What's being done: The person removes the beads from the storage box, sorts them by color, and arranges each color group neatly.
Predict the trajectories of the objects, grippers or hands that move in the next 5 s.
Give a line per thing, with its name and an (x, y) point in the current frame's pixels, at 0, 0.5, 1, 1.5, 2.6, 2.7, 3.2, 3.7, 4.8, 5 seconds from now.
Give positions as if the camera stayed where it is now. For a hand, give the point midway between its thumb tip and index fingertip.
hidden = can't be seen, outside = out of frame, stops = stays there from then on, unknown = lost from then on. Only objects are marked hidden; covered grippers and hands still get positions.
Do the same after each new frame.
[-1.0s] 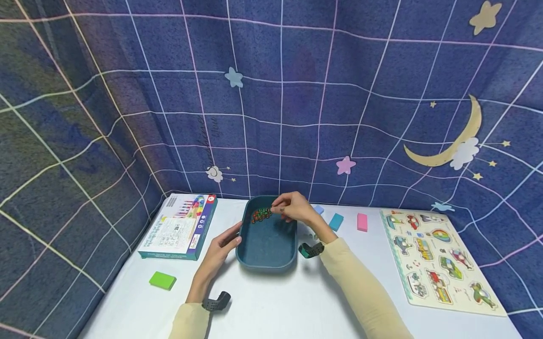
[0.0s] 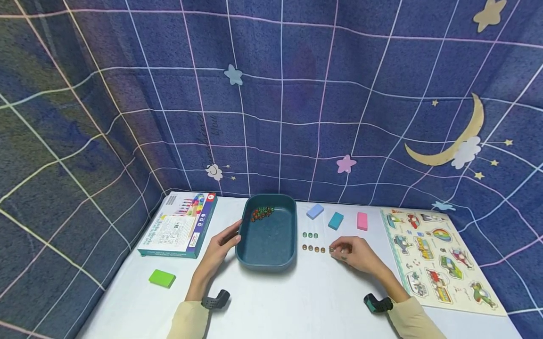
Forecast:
red glass bead: hidden hidden hidden hidden hidden (254, 219) (275, 205) (321, 233) (337, 252) (336, 252)
right hand: (325, 250) (324, 252) (322, 240) (276, 208) (249, 221) (249, 219) (270, 204) (316, 233) (331, 252) (332, 246)

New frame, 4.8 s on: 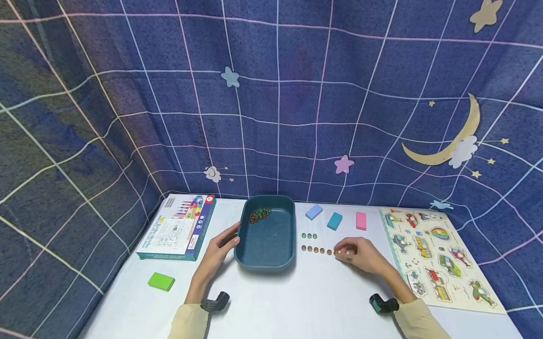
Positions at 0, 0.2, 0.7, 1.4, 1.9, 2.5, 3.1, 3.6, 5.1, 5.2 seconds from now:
red glass bead: hidden hidden hidden hidden hidden (252, 219) (283, 214) (339, 249) hidden hidden
right hand: (330, 252) (331, 246) (292, 218) (249, 213) (247, 222) (247, 218) (279, 214) (333, 246) (274, 207) (266, 205)

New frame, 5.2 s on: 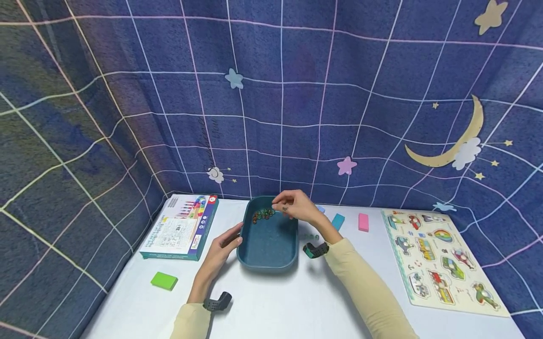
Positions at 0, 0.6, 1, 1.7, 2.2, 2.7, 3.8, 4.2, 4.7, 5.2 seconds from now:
red glass bead: hidden hidden (255, 226) (274, 213) (335, 243) (351, 255) stops
right hand: (269, 205) (252, 220) (249, 225) (270, 213) (328, 241) (345, 256) (303, 225) (258, 208) (254, 220) (253, 219)

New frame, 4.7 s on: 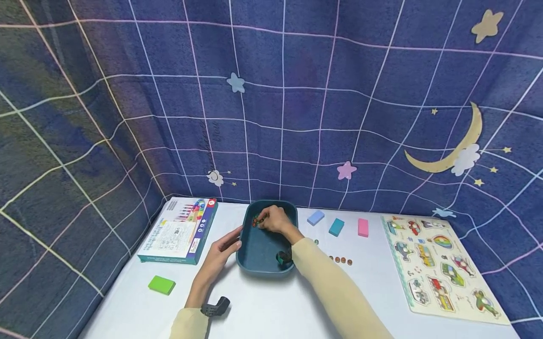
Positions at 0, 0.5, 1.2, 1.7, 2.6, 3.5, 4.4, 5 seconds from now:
green glass bead: hidden (256, 226) (277, 210) (321, 236) (323, 243) stops
red glass bead: hidden hidden hidden hidden hidden hidden (255, 227) (270, 214)
right hand: (253, 223) (252, 223) (272, 209) (315, 233) (318, 238) (257, 215) (251, 226) (265, 214)

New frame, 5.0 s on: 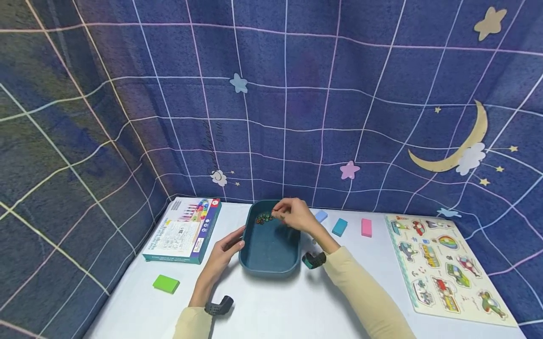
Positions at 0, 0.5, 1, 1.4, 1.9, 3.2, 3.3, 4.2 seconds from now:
red glass bead: (273, 214) (333, 236) (359, 262) stops
red glass bead: hidden hidden hidden hidden hidden (259, 224) (259, 225) (325, 229)
right hand: (268, 213) (326, 235) (352, 262) (352, 263) (332, 243) (255, 223) (255, 222) (317, 229)

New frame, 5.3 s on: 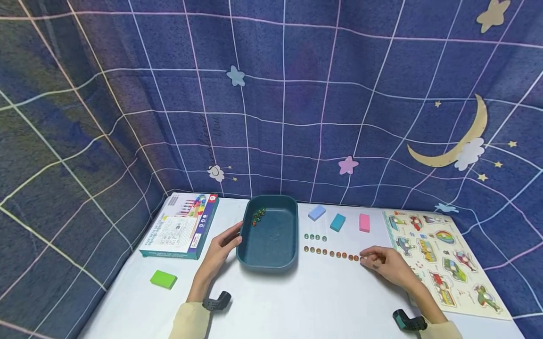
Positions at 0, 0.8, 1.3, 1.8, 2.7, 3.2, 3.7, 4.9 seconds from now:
red glass bead: (254, 224) (254, 224) (254, 224) (255, 226) (254, 224) (277, 212) (346, 241) (369, 261)
right hand: (354, 257) (286, 215) (254, 213) (250, 225) (249, 223) (272, 213) (339, 241) (361, 262)

